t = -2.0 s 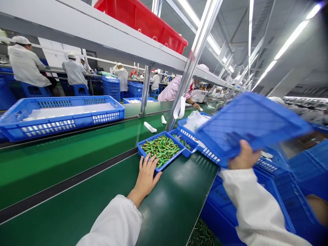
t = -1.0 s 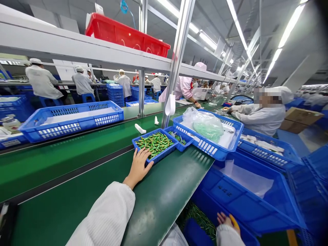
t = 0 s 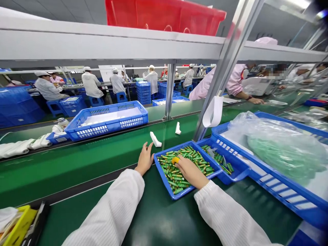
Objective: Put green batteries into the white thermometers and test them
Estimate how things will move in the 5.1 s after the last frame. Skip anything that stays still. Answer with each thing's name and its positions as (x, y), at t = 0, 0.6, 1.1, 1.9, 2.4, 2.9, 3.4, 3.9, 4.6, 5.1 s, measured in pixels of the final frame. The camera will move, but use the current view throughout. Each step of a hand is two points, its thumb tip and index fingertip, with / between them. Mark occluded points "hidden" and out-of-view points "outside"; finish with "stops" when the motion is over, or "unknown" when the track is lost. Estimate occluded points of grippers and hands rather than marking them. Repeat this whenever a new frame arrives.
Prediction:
white thermometer: (155, 140) (144, 148) hidden hidden hidden outside (1, 197) (23, 195) hidden (8, 189)
pair of green batteries: hidden hidden (133, 172) (64, 217) (66, 216) (55, 217) hidden hidden hidden hidden
left hand: (153, 153)/(153, 143) (143, 147)/(141, 145) (39, 166)/(65, 160) (20, 174)/(30, 182) (17, 177)/(37, 178) outside/(26, 174) (40, 170)/(58, 152) (15, 197)/(60, 166) (83, 154)/(95, 156) (85, 169)/(81, 162)
right hand: (176, 163)/(177, 168) (182, 158)/(184, 164) (128, 176)/(129, 164) (35, 236)/(66, 216) (71, 205)/(70, 218) outside/(46, 203) (87, 183)/(88, 171) (75, 186)/(78, 181) (122, 167)/(125, 161) (169, 168)/(174, 167)

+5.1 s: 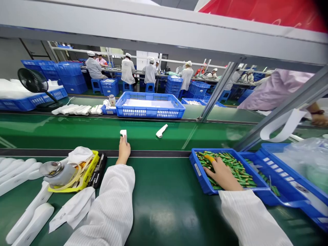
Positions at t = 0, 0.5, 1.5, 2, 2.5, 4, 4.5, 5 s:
white thermometer: (124, 135) (107, 138) stops
white thermometer: (161, 131) (161, 131) (152, 148) (151, 154) (150, 151) (166, 150) (178, 150) (153, 139)
pair of green batteries: hidden hidden (204, 161) (163, 174) (172, 167) hidden hidden hidden
left hand: (129, 141)/(126, 135) (147, 139)/(151, 134) (144, 126)/(145, 122) (148, 128)/(151, 129) (144, 127)/(144, 128) (165, 149)/(170, 140) (177, 147)/(180, 136) (155, 134)/(156, 136)
right hand: (204, 166)/(209, 167) (208, 163)/(208, 166) (206, 160)/(201, 158) (155, 181)/(158, 179) (179, 159)/(177, 157) (177, 157)/(163, 158) (178, 153)/(170, 164) (169, 160)/(174, 167)

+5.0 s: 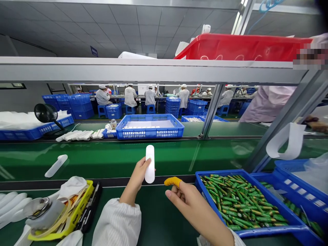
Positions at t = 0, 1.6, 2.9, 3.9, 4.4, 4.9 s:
white thermometer: (150, 164) (86, 163) stops
pair of green batteries: hidden hidden (164, 209) (170, 203) (168, 202) (166, 201)
left hand: (152, 158)/(154, 159) (142, 188)/(143, 176) (163, 214)/(163, 210) outside outside outside
right hand: (167, 190)/(173, 199) (215, 183)/(214, 184) (166, 211)/(163, 206) (168, 209)/(167, 203) unknown

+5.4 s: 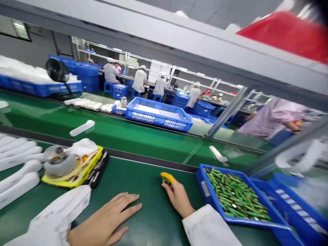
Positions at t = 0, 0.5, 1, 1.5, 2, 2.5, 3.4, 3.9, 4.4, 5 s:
white thermometer: (218, 154) (218, 154) (218, 154) (218, 154) (203, 147) (203, 151) (189, 171) (188, 167) (213, 172) (212, 149)
pair of green batteries: (167, 181) (171, 175) (173, 175) hidden hidden hidden (192, 191) (223, 183) (202, 192) hidden
left hand: (124, 221)/(144, 208) (170, 181)/(172, 172) (168, 177)/(169, 172) (193, 158)/(196, 158) (202, 160)/(205, 154) (194, 153)/(194, 149) (154, 121)/(171, 120) (158, 122)/(173, 120) (181, 128)/(190, 127) (210, 134)/(206, 120)
right hand: (164, 183)/(162, 181) (171, 178)/(170, 179) (172, 177)/(171, 178) (170, 174)/(170, 170) unknown

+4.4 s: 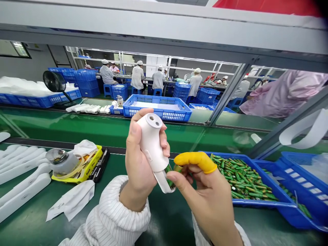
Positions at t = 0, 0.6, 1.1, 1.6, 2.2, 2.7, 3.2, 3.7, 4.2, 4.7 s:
white thermometer: (155, 150) (178, 131) (188, 137) (183, 142) hidden hidden hidden (151, 132) (150, 134) (149, 138)
left hand: (138, 115)/(151, 114) (167, 117)/(172, 104) (184, 137)/(189, 125) (167, 157)/(181, 132) (157, 160)/(174, 138) (149, 157)/(167, 141) (152, 114)/(165, 135) (154, 135)/(152, 134) (145, 140)/(146, 134) (149, 138)/(152, 136)
right hand: (171, 169)/(174, 166) (184, 152)/(185, 141) (191, 155)/(184, 144) (198, 155)/(184, 147) (188, 163)/(182, 152) (184, 173)/(182, 159) (178, 177)/(174, 172) (243, 149)/(232, 155) (210, 169)/(213, 160) (208, 165)/(208, 161)

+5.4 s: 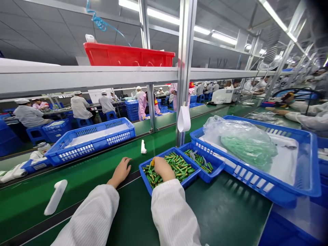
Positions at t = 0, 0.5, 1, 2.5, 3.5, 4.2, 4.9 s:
white thermometer: (143, 147) (142, 144) (126, 153) hidden outside outside outside
pair of green batteries: hidden hidden (150, 149) (79, 202) (52, 230) hidden hidden
left hand: (130, 164)/(132, 159) (143, 157)/(143, 152) (124, 154)/(120, 149) outside (21, 183)/(28, 180) outside/(20, 171) (12, 202)/(54, 170)
right hand: (152, 166)/(153, 166) (151, 165)/(148, 163) (145, 151)/(145, 151) (73, 205)/(70, 209) (45, 234)/(55, 216) (71, 210)/(55, 197) (62, 199)/(67, 188)

